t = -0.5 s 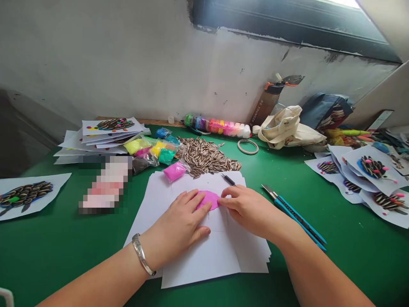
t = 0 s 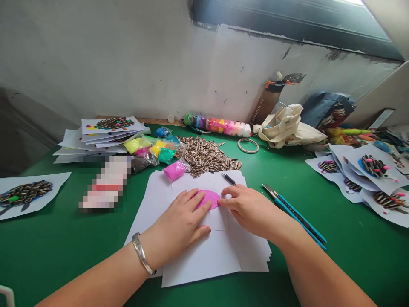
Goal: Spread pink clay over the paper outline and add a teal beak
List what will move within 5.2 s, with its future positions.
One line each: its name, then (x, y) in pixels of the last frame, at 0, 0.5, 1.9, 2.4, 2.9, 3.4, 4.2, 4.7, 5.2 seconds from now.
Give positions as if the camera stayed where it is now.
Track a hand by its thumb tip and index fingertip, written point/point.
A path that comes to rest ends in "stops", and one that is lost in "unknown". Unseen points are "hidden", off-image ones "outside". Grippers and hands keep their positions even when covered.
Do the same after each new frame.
right hand: (231, 203)/(220, 209) (232, 206)/(216, 210) (232, 203)/(217, 209) (233, 203)/(214, 201) (234, 204)/(220, 208) (233, 201)/(220, 205) (229, 203)/(213, 204) (234, 205)/(224, 213) (232, 206)/(216, 210)

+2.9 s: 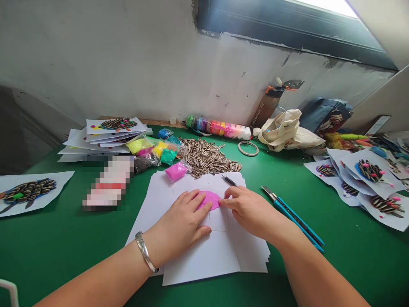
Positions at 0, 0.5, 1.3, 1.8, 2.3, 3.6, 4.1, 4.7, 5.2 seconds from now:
left hand: (207, 227)/(214, 206) (206, 227)/(214, 205) (207, 227)/(213, 203) (207, 227)/(213, 206) (207, 227)/(215, 204) (216, 234)/(220, 203) (218, 232)/(220, 207) (222, 231)/(220, 201) (223, 232)/(220, 203)
right hand: (234, 205)/(220, 209) (233, 202)/(220, 206) (230, 205)/(214, 204) (234, 206)/(225, 214) (232, 207)/(217, 211) (237, 203)/(216, 203) (235, 203)/(217, 204) (236, 202)/(223, 207) (235, 202)/(223, 207)

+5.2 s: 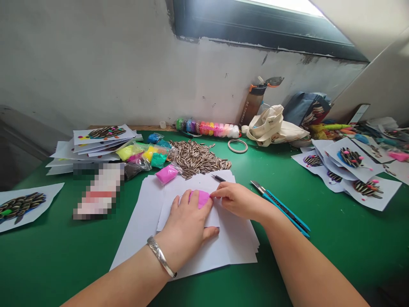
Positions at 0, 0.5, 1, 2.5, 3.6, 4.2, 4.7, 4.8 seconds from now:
left hand: (214, 229)/(210, 202) (213, 226)/(210, 201) (214, 226)/(210, 200) (216, 225)/(209, 198) (219, 224)/(209, 200) (212, 221)/(206, 203) (205, 219)/(204, 204) (205, 220)/(204, 204)
right hand: (224, 200)/(213, 206) (224, 199)/(214, 206) (226, 198)/(213, 203) (224, 199)/(211, 200) (225, 198)/(210, 200) (224, 197)/(208, 198) (224, 202)/(203, 200) (223, 202)/(203, 200)

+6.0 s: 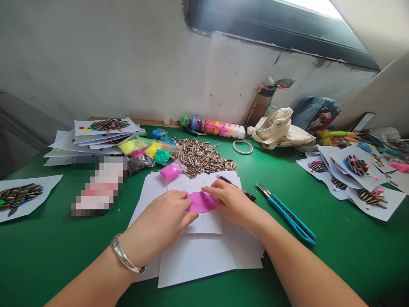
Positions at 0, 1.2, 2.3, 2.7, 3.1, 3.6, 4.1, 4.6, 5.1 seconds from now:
left hand: (197, 211)/(189, 218) (196, 217)/(191, 217) (197, 217)/(190, 218) (196, 217)/(190, 217) (197, 218)/(190, 217) (196, 217)/(190, 218) (196, 218)/(190, 218) (195, 217)/(191, 218) (186, 212)/(182, 218)
right hand: (217, 199)/(201, 194) (223, 202)/(208, 206) (229, 204)/(211, 208) (226, 202)/(209, 205) (231, 205)/(208, 204) (230, 205)/(213, 208) (231, 205)/(210, 204) (228, 200)/(207, 190) (199, 219)/(192, 207)

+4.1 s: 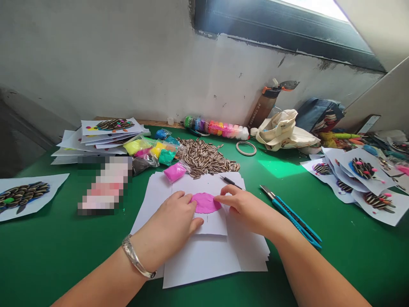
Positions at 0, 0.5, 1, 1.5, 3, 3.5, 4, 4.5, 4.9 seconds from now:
left hand: (201, 218)/(194, 218) (199, 217)/(196, 218) (191, 212)/(187, 218) (191, 217)/(185, 223) (195, 216)/(189, 218) (195, 217)/(191, 217) (194, 216)/(191, 217) (195, 217)/(187, 220) (191, 216)/(183, 224)
right hand: (236, 206)/(214, 205) (232, 201)/(211, 191) (203, 220)/(196, 208) (197, 218)/(196, 206) (193, 214)/(190, 201) (192, 214)/(189, 200) (192, 214)/(190, 199) (193, 215)/(191, 198) (202, 211)/(197, 198)

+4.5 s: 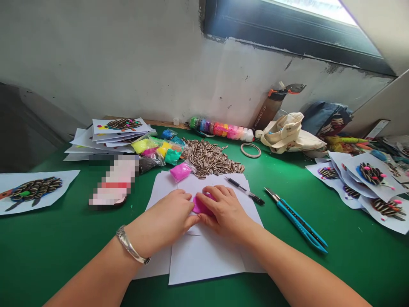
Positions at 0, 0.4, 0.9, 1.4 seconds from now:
right hand: (198, 214)/(196, 197) (207, 210)/(202, 197) (209, 205)/(203, 201) (211, 204)/(204, 201)

